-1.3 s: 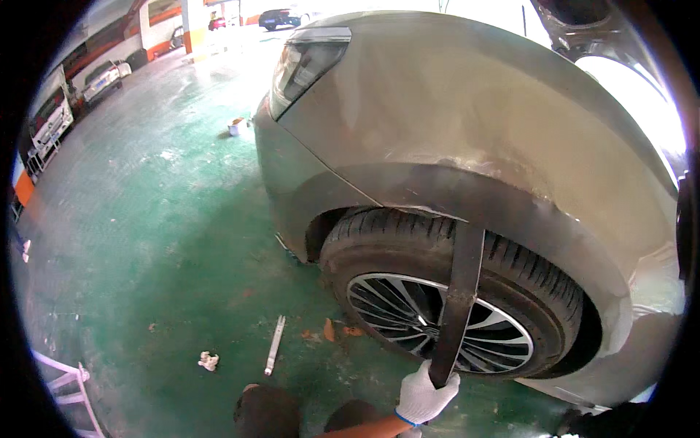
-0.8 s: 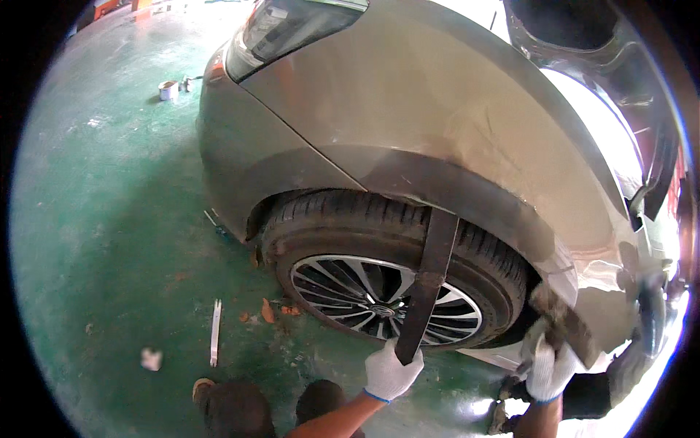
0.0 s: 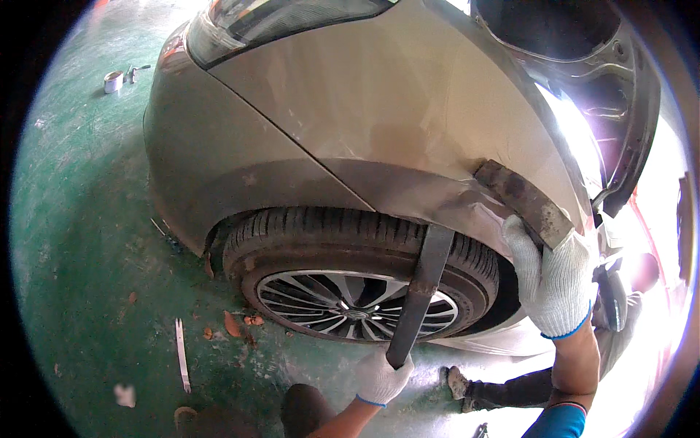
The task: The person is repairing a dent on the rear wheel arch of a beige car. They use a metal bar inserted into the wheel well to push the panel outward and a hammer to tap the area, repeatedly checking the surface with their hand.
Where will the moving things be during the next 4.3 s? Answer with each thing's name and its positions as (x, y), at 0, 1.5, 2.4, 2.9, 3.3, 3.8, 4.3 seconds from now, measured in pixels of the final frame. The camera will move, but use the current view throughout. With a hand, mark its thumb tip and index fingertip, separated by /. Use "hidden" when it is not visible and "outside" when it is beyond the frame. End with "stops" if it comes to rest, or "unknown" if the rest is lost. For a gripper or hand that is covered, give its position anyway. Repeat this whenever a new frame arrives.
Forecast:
long flat metal pry bar: (420, 296) (419, 293) (415, 296) (390, 297) (353, 291) (357, 296) (375, 301)
short curved metal slapping tool: (525, 203) (596, 221) (519, 205) (422, 347) hidden hidden hidden
left hand: (409, 353)/(395, 356) (410, 355)/(397, 353) (409, 356)/(396, 357) (406, 353)/(387, 353) (381, 352)/(364, 351) (389, 335)/(370, 329) (413, 306)/(396, 295)
right hand: (510, 241)/(527, 200) (524, 242)/(529, 207) (510, 237)/(518, 220) (412, 361)/(413, 358) (321, 397)/(321, 387) (346, 398)/(343, 397) (363, 409)/(354, 403)

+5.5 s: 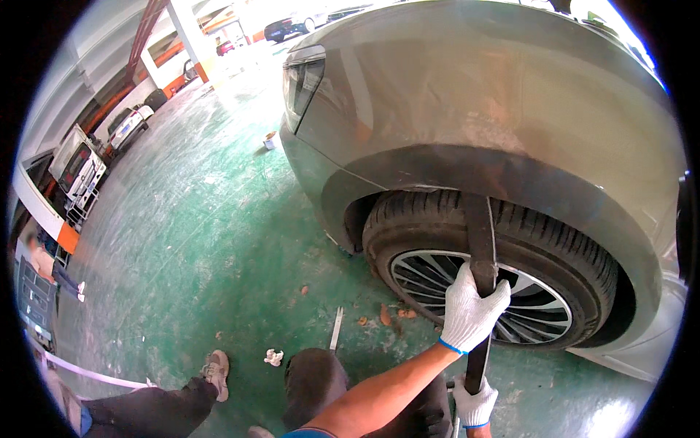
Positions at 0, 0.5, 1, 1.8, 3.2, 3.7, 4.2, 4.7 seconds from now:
long flat metal pry bar: (485, 285) (486, 289) (487, 287) (490, 294) (503, 285) (502, 288) (507, 289) (514, 297)
left hand: (507, 285)/(489, 277) (509, 290)/(492, 280) (510, 285)/(493, 276) (506, 324)/(494, 323) (519, 283)/(506, 285) (520, 298)/(507, 295) (524, 283)/(512, 279) (531, 296)/(517, 289)
right hand: (459, 379)/(465, 379) (453, 391)/(462, 388) (460, 382)/(465, 381) (463, 376)/(471, 368) (473, 381)/(478, 379) (474, 376)/(479, 374) (470, 396)/(475, 394) (478, 404)/(485, 401)

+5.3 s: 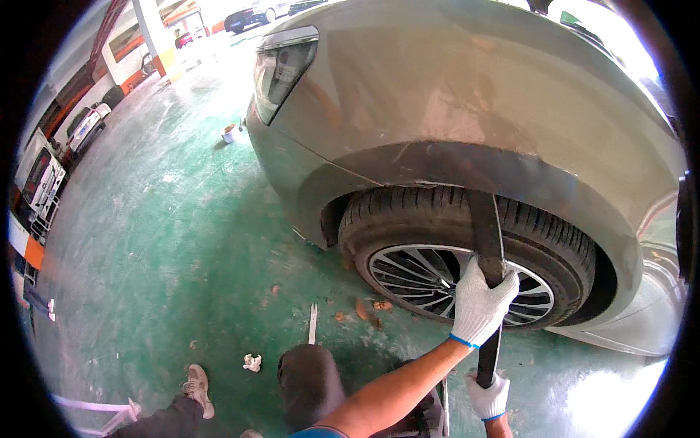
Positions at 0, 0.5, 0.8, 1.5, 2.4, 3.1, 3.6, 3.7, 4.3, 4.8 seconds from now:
long flat metal pry bar: (493, 280) (493, 280) (493, 279) (491, 284) (494, 286) (496, 282) (482, 285) (476, 286) (474, 285) (472, 280)
left hand: (516, 275)/(501, 272) (514, 277)/(499, 275) (513, 272)/(498, 270) (517, 277)/(502, 273) (515, 285)/(502, 285) (513, 280)/(500, 277) (503, 284)/(488, 277) (496, 284)/(482, 277) (492, 280)/(477, 274) (490, 275)/(476, 267)
right hand: (470, 379)/(472, 377) (464, 387)/(469, 385) (470, 377)/(472, 376) (468, 384)/(472, 379) (462, 385)/(466, 383) (467, 374)/(469, 374) (441, 382)/(443, 378) (433, 383)/(436, 380) (431, 376)/(434, 374) (431, 368)/(434, 368)

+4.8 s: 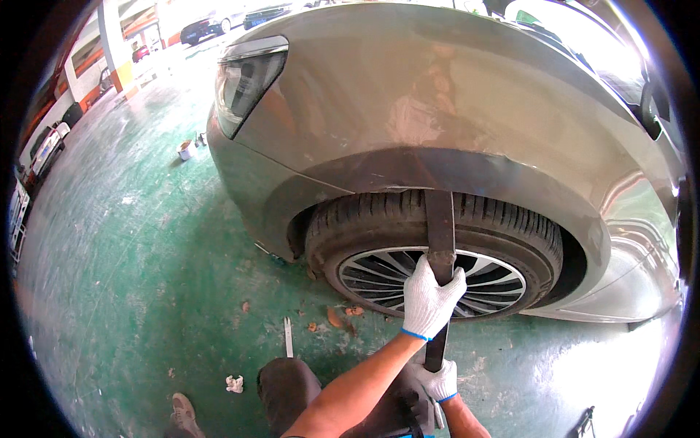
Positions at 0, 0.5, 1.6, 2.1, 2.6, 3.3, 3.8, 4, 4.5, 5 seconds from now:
long flat metal pry bar: (442, 276) (443, 279) (432, 276) (432, 276) (430, 280) (430, 277) (432, 275) (425, 276) (417, 281) (415, 279)
left hand: (459, 269)/(445, 263) (461, 275)/(448, 269) (453, 272)/(438, 268) (452, 270)/(438, 263) (452, 277)/(436, 271) (452, 272)/(435, 266) (447, 274)/(430, 267) (437, 275)/(422, 268) (433, 276)/(417, 270) (431, 275)/(416, 267)
right hand: (414, 366)/(416, 365) (415, 373)/(417, 373) (401, 365)/(402, 363) (399, 359)/(404, 360) (399, 371)/(401, 370) (399, 360)/(402, 357) (392, 366)/(393, 367) (383, 366)/(384, 368) (375, 367)/(377, 366) (373, 367)/(374, 365)

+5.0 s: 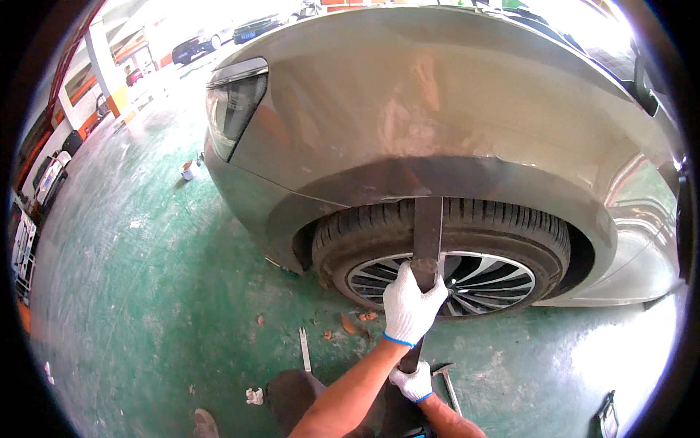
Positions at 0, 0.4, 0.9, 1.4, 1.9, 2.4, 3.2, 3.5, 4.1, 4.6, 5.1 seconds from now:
long flat metal pry bar: (423, 281) (422, 283) (422, 279) (440, 282) (442, 278) (444, 277) (454, 284) (464, 288) (474, 301) (477, 300) (458, 292)
left hand: (438, 278)/(423, 270) (440, 278)/(420, 272) (439, 274)/(420, 267) (459, 278)/(442, 271) (459, 273)/(444, 267) (462, 273)/(446, 267) (377, 236)/(343, 195) (387, 201)/(382, 129) (373, 196)/(381, 129) (373, 198)/(379, 138) (371, 197)/(400, 179)
right hand: (389, 371)/(390, 368) (387, 373)/(388, 371) (385, 367)/(386, 364) (414, 375)/(416, 372) (418, 366)/(422, 366) (424, 366)/(427, 365) (426, 372)/(428, 371) (430, 370)/(433, 370) (434, 377)/(434, 374) (430, 377)/(433, 372) (418, 376)/(422, 372)

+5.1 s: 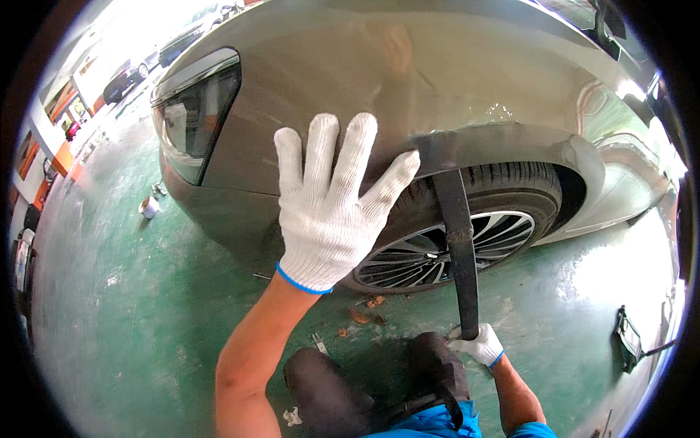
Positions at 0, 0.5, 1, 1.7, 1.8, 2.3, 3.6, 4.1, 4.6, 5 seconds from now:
long flat metal pry bar: (463, 254) (450, 253) (421, 260) (446, 253) (455, 254) (453, 241) (433, 242) (432, 237) (437, 238) (439, 237)
left hand: (377, 182)/(418, 156) (356, 210)/(386, 183) (449, 175)/(488, 137) (414, 143)/(414, 74) (421, 144)/(426, 78) (400, 159)/(405, 106) (464, 275)/(443, 263) (462, 258)/(458, 260) (468, 262)/(463, 264) (470, 259)/(465, 260)
right hand: (450, 344)/(452, 339) (454, 348)/(454, 346) (427, 352)/(428, 355) (434, 352)/(434, 354) (439, 353)/(441, 354) (438, 338)/(443, 339) (424, 332)/(427, 324) (425, 324)/(427, 317) (432, 329)/(433, 322) (433, 327)/(435, 317)

